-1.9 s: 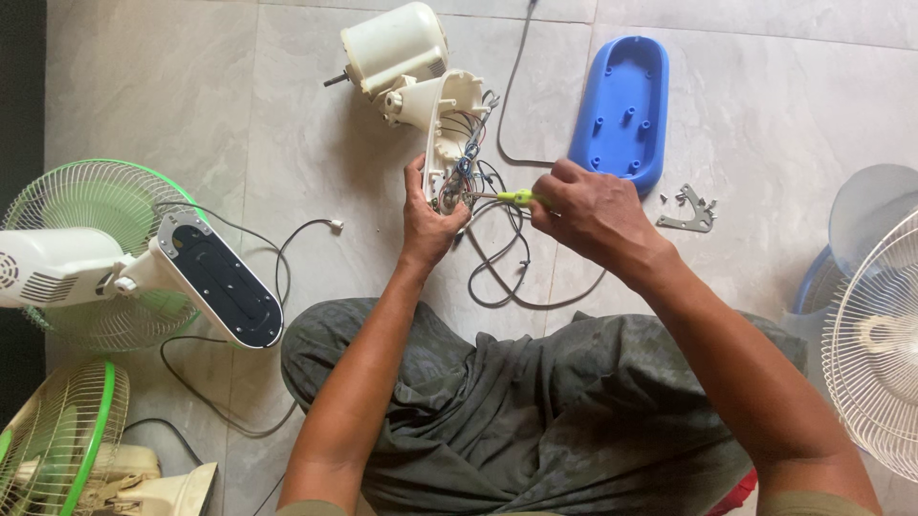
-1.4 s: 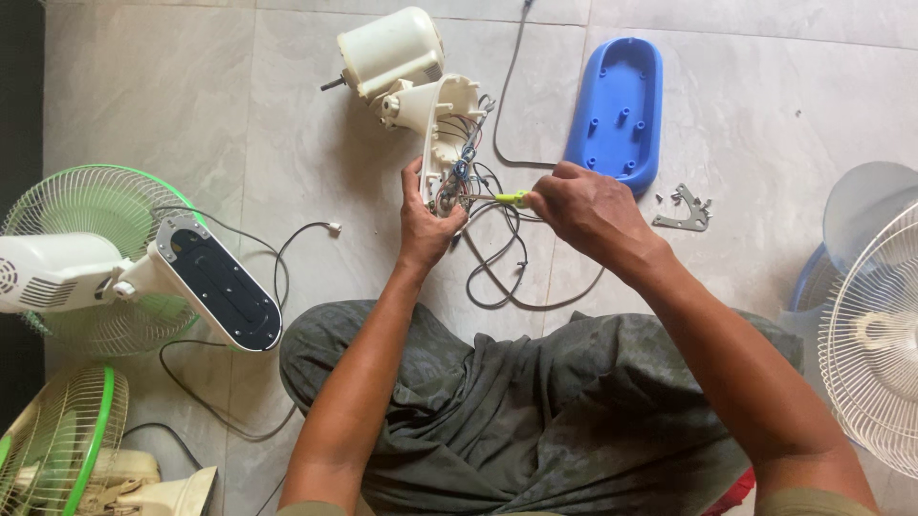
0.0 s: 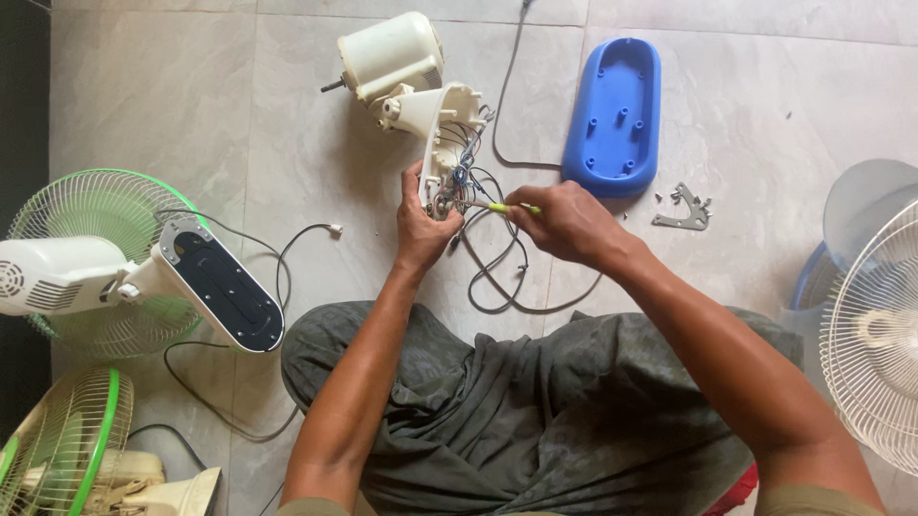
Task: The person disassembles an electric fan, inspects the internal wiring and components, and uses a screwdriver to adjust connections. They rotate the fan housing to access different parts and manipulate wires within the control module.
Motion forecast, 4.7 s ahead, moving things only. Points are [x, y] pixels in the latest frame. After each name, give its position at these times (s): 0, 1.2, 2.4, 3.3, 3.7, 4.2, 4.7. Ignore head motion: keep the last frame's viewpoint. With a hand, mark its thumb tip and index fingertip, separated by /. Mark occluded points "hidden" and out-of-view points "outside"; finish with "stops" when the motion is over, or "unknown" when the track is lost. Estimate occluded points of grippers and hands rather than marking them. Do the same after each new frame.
yellow-green screwdriver: [505, 208] [645, 146] [621, 220] [498, 184] [496, 184] [496, 183] [484, 187]
small metal screw: [624, 216] [624, 216] hidden [459, 189] [459, 189] [458, 189] hidden
left hand: [456, 210]/[431, 163] [456, 205]/[425, 159] [444, 200]/[416, 152] [454, 200]/[425, 157] stops
right hand: [506, 215]/[507, 208] [632, 171]/[639, 165] [626, 229]/[634, 222] [466, 194]/[463, 191] stops

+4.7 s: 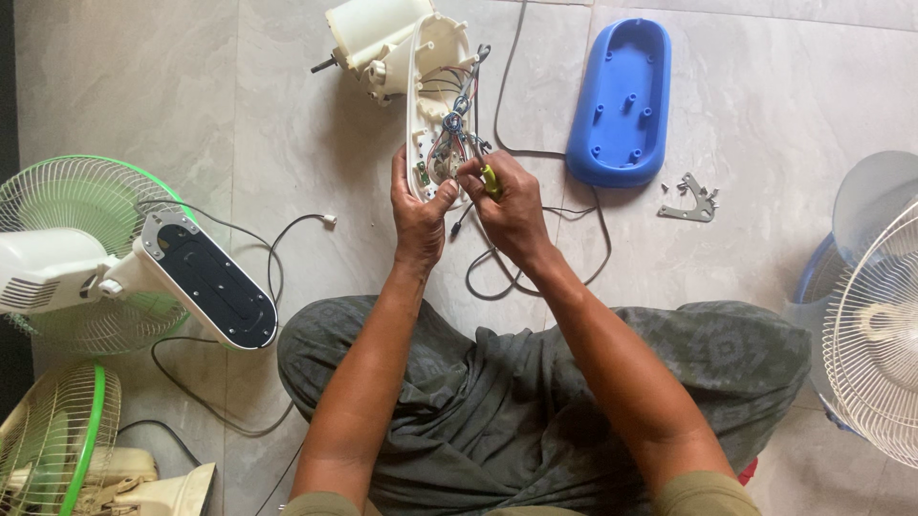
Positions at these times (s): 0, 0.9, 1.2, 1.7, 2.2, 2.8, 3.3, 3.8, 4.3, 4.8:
cream fan housing with motor and wiring: [423, 87] [421, 88] [422, 91] [421, 91] [423, 91] [422, 94] [425, 101] stops
yellow-green screwdriver: [486, 172] [470, 193] [457, 196] [523, 181] [513, 194] [510, 194] [505, 194] [517, 195] stops
left hand: [454, 183]/[420, 139] [457, 189]/[423, 140] [463, 194]/[425, 140] [455, 193]/[424, 141] [458, 192]/[424, 142] [457, 192]/[426, 143] [431, 178]/[434, 147] [426, 170]/[443, 150] stops
right hand: [462, 179]/[464, 174] [464, 192]/[465, 177] [463, 191]/[473, 184] [525, 199]/[526, 177] [524, 210]/[513, 188] [524, 212]/[512, 190] [528, 201]/[518, 185] [531, 203]/[538, 179] [536, 212]/[544, 189] [541, 206]/[552, 191]

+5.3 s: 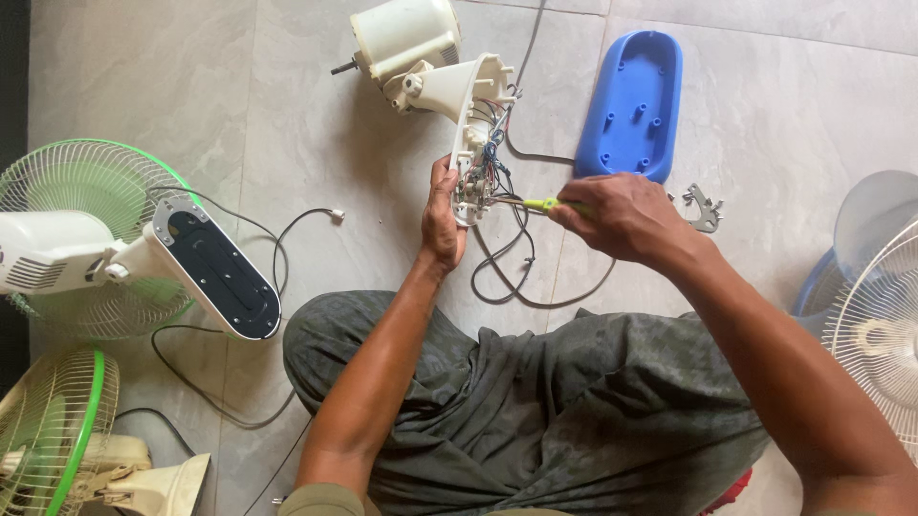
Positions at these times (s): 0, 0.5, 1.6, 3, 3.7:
left hand: [452, 173]/[467, 155] [452, 174]/[466, 163] [454, 166]/[460, 175] stops
right hand: [555, 215]/[565, 212] [543, 218]/[563, 220] [534, 224]/[537, 222] [535, 219]/[537, 213] [527, 216]/[528, 210]

